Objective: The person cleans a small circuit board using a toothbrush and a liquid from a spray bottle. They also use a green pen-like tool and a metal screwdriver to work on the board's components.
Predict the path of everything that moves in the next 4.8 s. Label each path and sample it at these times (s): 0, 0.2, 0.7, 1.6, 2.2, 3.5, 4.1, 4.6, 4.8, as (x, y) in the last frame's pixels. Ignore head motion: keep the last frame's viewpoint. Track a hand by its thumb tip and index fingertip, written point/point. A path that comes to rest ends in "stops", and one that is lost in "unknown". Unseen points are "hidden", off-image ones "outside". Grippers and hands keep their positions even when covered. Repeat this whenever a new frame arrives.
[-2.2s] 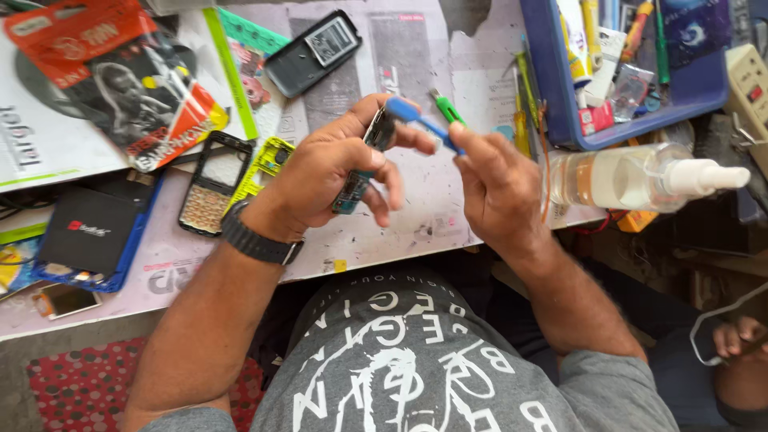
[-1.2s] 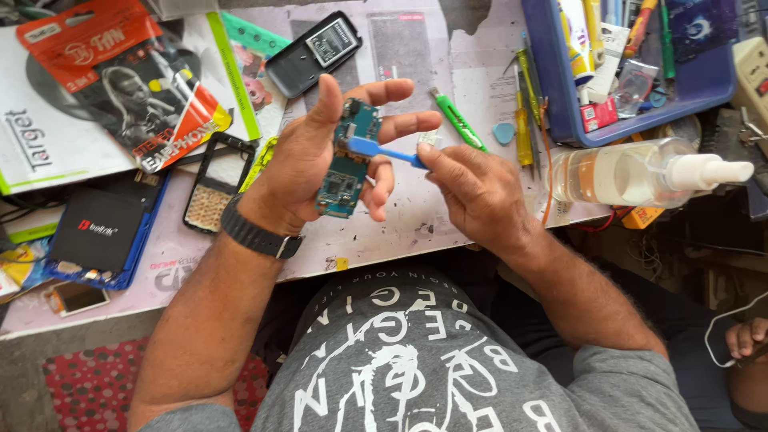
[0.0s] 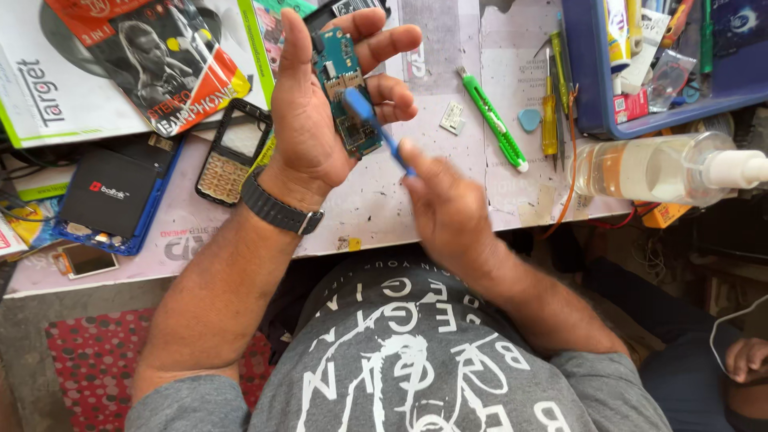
teal phone circuit board: (347, 94) (338, 91) (349, 97) (356, 103) (364, 102) (365, 107) (358, 99) stops
blue toothbrush: (406, 166) (415, 167) (415, 174) (423, 161) (422, 157) (422, 155) (403, 168) (424, 148) (412, 146)
left hand: (275, 22)/(373, 31) (268, 29)/(361, 25) (300, 39)/(375, 33) (294, 25)/(392, 45) (309, 18)/(401, 51) (309, 31)/(405, 53) (272, 16)/(395, 36) (282, 20)/(392, 37) (279, 18)/(396, 38)
right hand: (411, 193)/(405, 158) (414, 192)/(406, 159) (429, 189)/(420, 158) (438, 176)/(418, 151) (454, 164)/(428, 150) (455, 156)/(437, 135) (432, 175)/(411, 147) (435, 180)/(423, 146) (421, 176)/(417, 142)

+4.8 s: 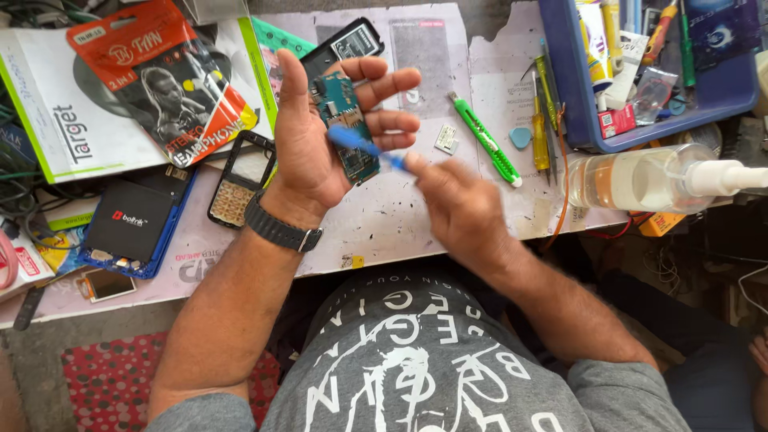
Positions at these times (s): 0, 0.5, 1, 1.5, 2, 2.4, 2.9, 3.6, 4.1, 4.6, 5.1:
teal phone circuit board: (346, 125) (356, 129) (357, 134) (355, 141) (356, 147) (354, 150) (355, 155) (352, 167) (376, 133) (385, 137) (383, 135)
blue toothbrush: (402, 163) (428, 136) (417, 124) (430, 155) (473, 131) (462, 139) (429, 155) (461, 138) (459, 184) (452, 182) (451, 184)
left hand: (272, 54)/(381, 65) (307, 55)/(390, 74) (298, 54)/(405, 75) (300, 51)/(404, 79) (311, 54)/(411, 84) (307, 54)/(414, 96) (321, 70)/(414, 106) (377, 125)/(412, 106) (382, 152)/(393, 101) (387, 160)/(395, 107) (383, 148)/(398, 99)
right hand: (412, 191)/(405, 159) (440, 159)/(437, 129) (421, 159)/(422, 118) (436, 174)/(433, 142) (467, 162)/(466, 131) (465, 156)/(468, 127) (456, 162)/(443, 139) (473, 160)/(472, 132) (465, 208)/(464, 189) (457, 205)/(457, 187) (468, 192)/(473, 172)

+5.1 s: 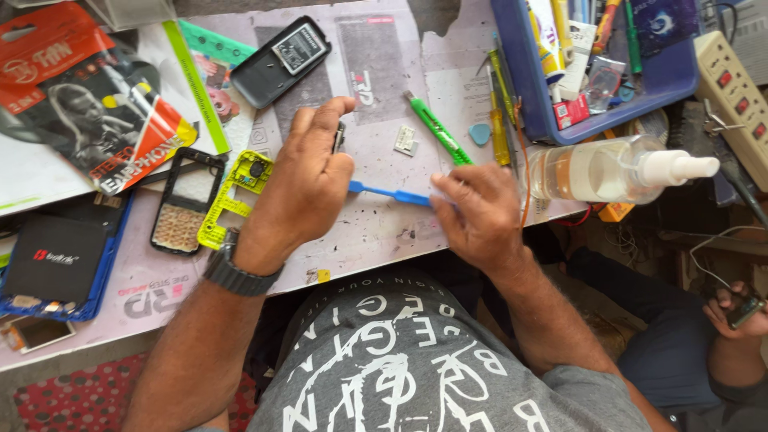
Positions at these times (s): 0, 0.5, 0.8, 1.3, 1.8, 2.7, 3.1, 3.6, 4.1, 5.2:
teal phone circuit board: (338, 140) (338, 160) (339, 150) (334, 164) (325, 205) stops
blue toothbrush: (410, 198) (404, 152) stops
green pen-like cutter: (440, 133) (448, 128) (475, 123) (427, 141) (386, 160) (358, 179) (358, 186) (347, 194) (337, 194) (337, 197)
left hand: (340, 154)/(350, 100) (348, 136)/(352, 102) (352, 133)/(343, 86) (346, 151)/(334, 105) (333, 192)/(318, 158) (347, 198)/(325, 165) stops
right hand: (433, 192)/(436, 172) (441, 135)/(454, 119) (481, 140)/(469, 100) (434, 171)/(423, 152) (427, 179)/(410, 156) (375, 216)/(372, 199) (374, 219)/(370, 202) (362, 218)/(360, 200) (362, 210)/(357, 197) (359, 206)/(352, 196)

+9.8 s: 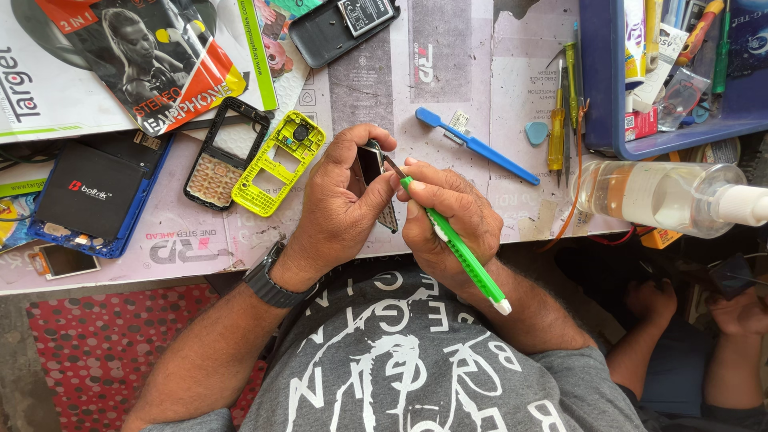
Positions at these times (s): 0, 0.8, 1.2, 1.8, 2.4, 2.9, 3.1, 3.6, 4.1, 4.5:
green pen-like cutter: (449, 236) (454, 238) (451, 235) (457, 234) (471, 247) (459, 234) (456, 231) (459, 228) (471, 226) (477, 236)

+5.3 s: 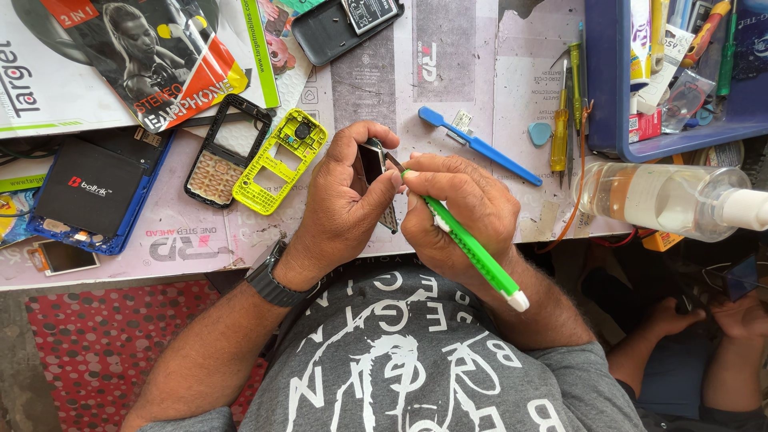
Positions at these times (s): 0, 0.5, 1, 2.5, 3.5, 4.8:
teal phone circuit board: (377, 185) (379, 185) (373, 183) (375, 170) (378, 175) (351, 191)
blue toothbrush: (480, 146) (480, 146) (480, 146) (488, 220) (613, 241) hidden
green pen-like cutter: (458, 234) (474, 225) (509, 223) (491, 58) stops
clear spray bottle: (674, 199) (674, 199) (674, 199) (674, 199) (551, 209) (501, 199)
left hand: (400, 174)/(390, 137) (402, 176)/(393, 137) (394, 171)/(386, 137) (387, 174)/(390, 139) (406, 170)/(409, 134) (363, 163)/(381, 124)
right hand: (416, 186)/(418, 176) (422, 188)/(421, 176) (455, 159)/(457, 150) (493, 238)/(487, 223) (519, 235)/(634, 193) (472, 224)/(530, 161)

